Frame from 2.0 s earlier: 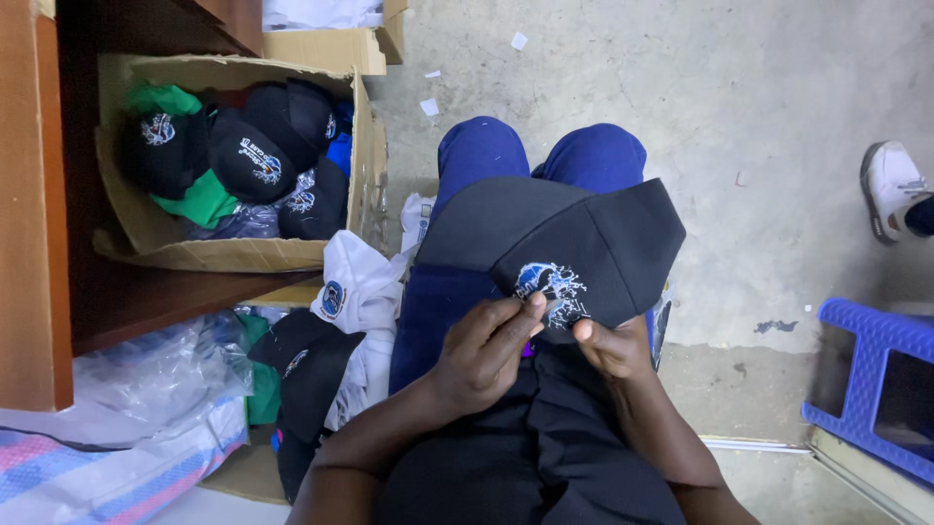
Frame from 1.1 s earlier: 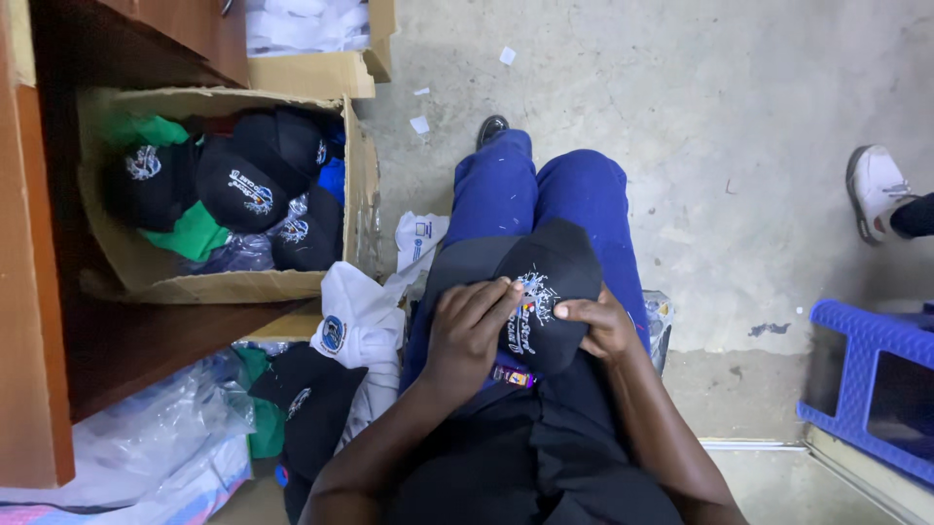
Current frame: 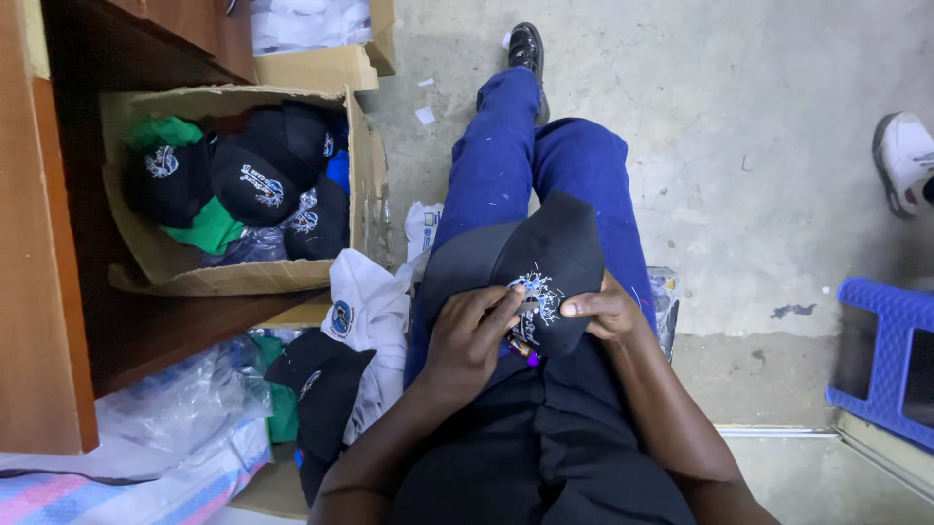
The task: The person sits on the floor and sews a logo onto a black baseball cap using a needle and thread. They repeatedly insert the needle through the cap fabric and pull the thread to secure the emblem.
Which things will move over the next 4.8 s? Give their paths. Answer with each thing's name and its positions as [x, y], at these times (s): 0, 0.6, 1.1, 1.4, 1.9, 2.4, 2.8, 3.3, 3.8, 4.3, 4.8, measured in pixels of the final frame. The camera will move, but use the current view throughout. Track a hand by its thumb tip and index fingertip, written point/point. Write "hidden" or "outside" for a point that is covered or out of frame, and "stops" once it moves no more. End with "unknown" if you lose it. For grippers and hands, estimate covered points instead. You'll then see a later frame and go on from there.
left hand: [516, 324]/[526, 295] [516, 333]/[526, 306] [520, 333]/[534, 306] [523, 325]/[537, 302] [521, 336]/[545, 316] [516, 320]/[524, 308] [520, 329]/[525, 310] [515, 335]/[524, 318] stops
right hand: [560, 318]/[548, 278] [562, 321]/[546, 279] [562, 322]/[548, 283] [558, 325]/[541, 286] [569, 313]/[554, 275] [567, 328]/[551, 284] [567, 337]/[553, 293] [566, 335]/[552, 290] [562, 338]/[550, 291] [564, 335]/[550, 294] [567, 335]/[554, 301]

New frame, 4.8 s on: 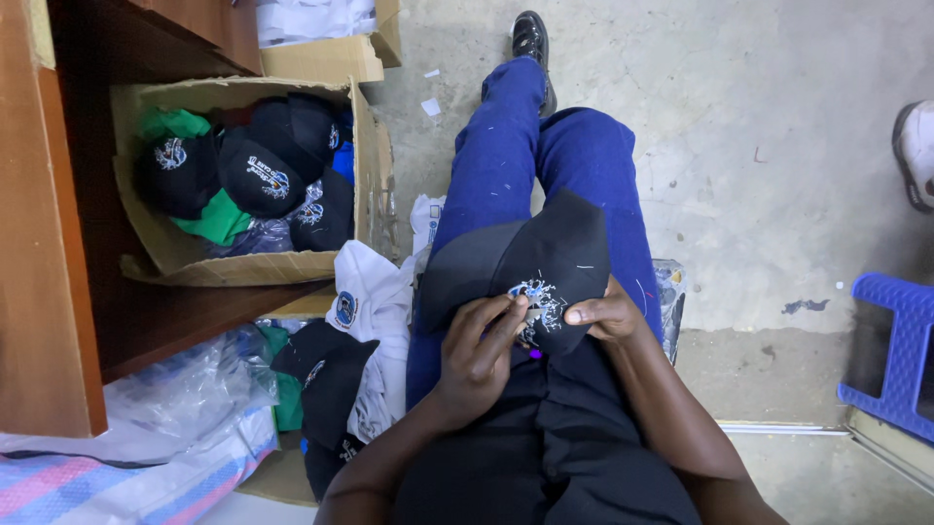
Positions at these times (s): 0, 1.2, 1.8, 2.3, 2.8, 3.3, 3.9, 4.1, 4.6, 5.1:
left hand: [520, 327]/[526, 308] [509, 326]/[525, 310] [518, 324]/[526, 305] [519, 328]/[531, 312] [522, 332]/[529, 311] [522, 328]/[531, 310] [528, 334]/[533, 305] [538, 338]/[536, 305] [542, 339]/[535, 304] [544, 335]/[547, 304]

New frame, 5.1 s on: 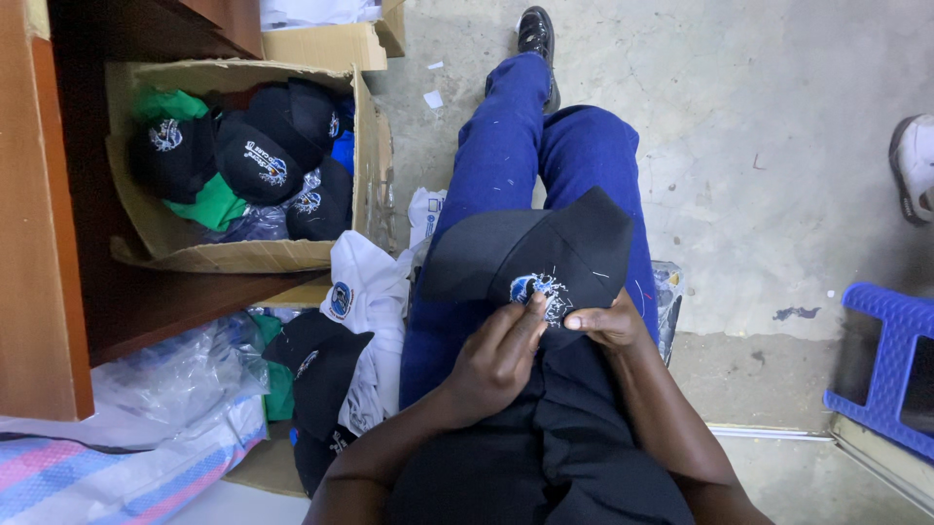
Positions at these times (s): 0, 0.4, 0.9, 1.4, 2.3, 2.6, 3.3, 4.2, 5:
black baseball cap with embroidered logo: [537, 261] [534, 263] [537, 265] [535, 265] [536, 261] [531, 258] [545, 223] [544, 236] [540, 234]
left hand: [545, 332]/[549, 301] [544, 333]/[544, 303] [547, 339]/[546, 311] [542, 334]/[547, 307] [521, 298]/[542, 282] [533, 315]/[532, 283] [535, 306]/[531, 263] [540, 322]/[531, 280] [536, 316]/[527, 280]
right hand: [567, 329]/[561, 296] [568, 333]/[563, 306] [569, 335]/[562, 303] [571, 334]/[565, 306] [568, 317]/[555, 271] [568, 325]/[559, 279] [621, 287]/[564, 253] [561, 290]/[569, 253] [567, 293]/[579, 261]

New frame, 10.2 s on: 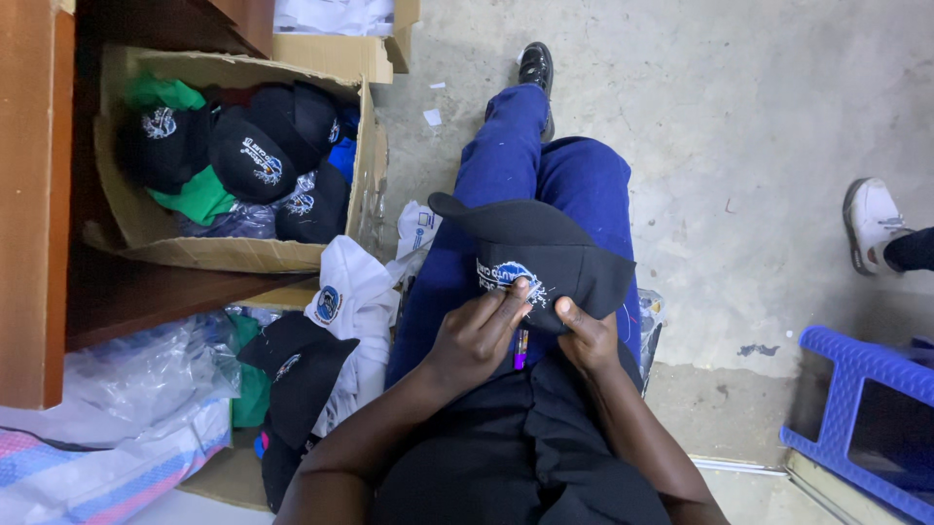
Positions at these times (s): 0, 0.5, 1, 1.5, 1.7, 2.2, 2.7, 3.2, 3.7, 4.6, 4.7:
right hand: [560, 308]/[570, 269] [560, 310]/[570, 266] [561, 308]/[566, 271] [560, 309]/[565, 274] [559, 310]/[564, 271] [574, 304]/[567, 270] [573, 302]/[571, 266] [574, 302]/[568, 268] [574, 308]/[569, 273] [584, 300]/[575, 265] [584, 301]/[574, 266]

